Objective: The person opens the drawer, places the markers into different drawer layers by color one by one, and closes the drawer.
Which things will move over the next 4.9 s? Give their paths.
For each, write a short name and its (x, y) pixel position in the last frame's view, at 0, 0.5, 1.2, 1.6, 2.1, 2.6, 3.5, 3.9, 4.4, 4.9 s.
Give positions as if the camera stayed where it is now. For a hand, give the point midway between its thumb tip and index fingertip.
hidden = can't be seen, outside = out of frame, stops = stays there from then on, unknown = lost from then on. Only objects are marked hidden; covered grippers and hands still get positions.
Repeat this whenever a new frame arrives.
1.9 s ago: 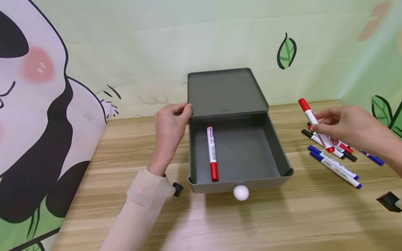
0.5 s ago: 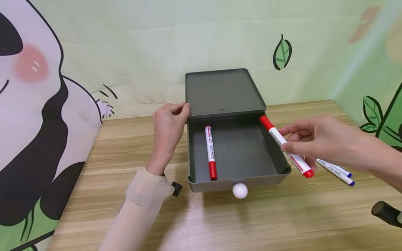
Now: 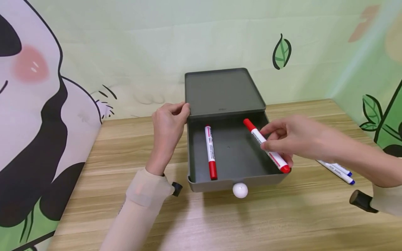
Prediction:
red-capped white marker: (267, 146) (255, 141) (225, 151) stops
right hand: (254, 142) (244, 138) (245, 133) (260, 123) (298, 114) (315, 116) (324, 117) (321, 120) (317, 126) (316, 131)

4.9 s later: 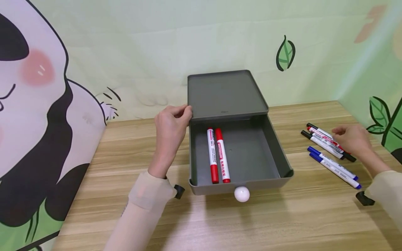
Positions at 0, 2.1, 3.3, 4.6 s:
red-capped white marker: (329, 140) (328, 138) (329, 135) (317, 147)
right hand: (321, 134) (318, 137) (316, 133) (298, 142)

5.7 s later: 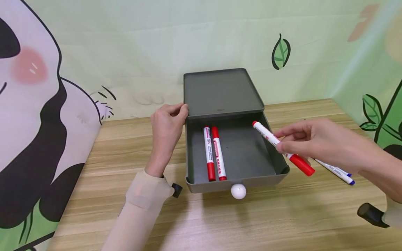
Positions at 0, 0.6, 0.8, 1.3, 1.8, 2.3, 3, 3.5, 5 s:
red-capped white marker: (283, 148) (261, 144) (257, 143) (228, 151) stops
right hand: (267, 141) (248, 138) (244, 137) (244, 138) (249, 153) (251, 171) (240, 189) (234, 190) (231, 178)

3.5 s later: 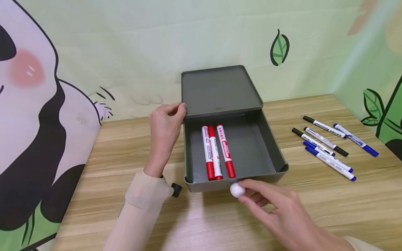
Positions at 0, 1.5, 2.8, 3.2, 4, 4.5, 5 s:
dark gray drawer with white knob: (234, 153) (233, 147) (228, 131) (226, 127) (224, 121) stops
right hand: (233, 189) (231, 177) (225, 143) (222, 135) (219, 126) (222, 128) (220, 140)

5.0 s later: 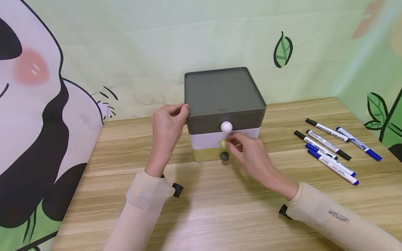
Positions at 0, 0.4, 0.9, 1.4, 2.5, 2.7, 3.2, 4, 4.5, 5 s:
pale pink drawer with yellow knob: (224, 139) (224, 140) (225, 142) (227, 149) (232, 164) (233, 167) stops
right hand: (222, 141) (218, 142) (219, 144) (221, 158) (227, 191) (227, 197) (227, 199) (233, 200) (253, 189) (276, 173)

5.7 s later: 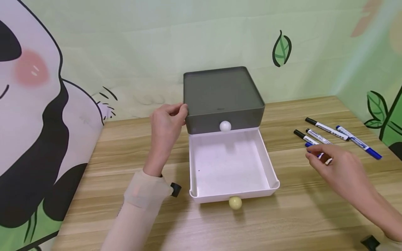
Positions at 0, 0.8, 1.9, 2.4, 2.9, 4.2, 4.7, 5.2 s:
black-capped white marker: (323, 139) (323, 139) hidden hidden (327, 137) (304, 141) (290, 152) (270, 162)
right hand: (297, 152) (311, 134) unknown

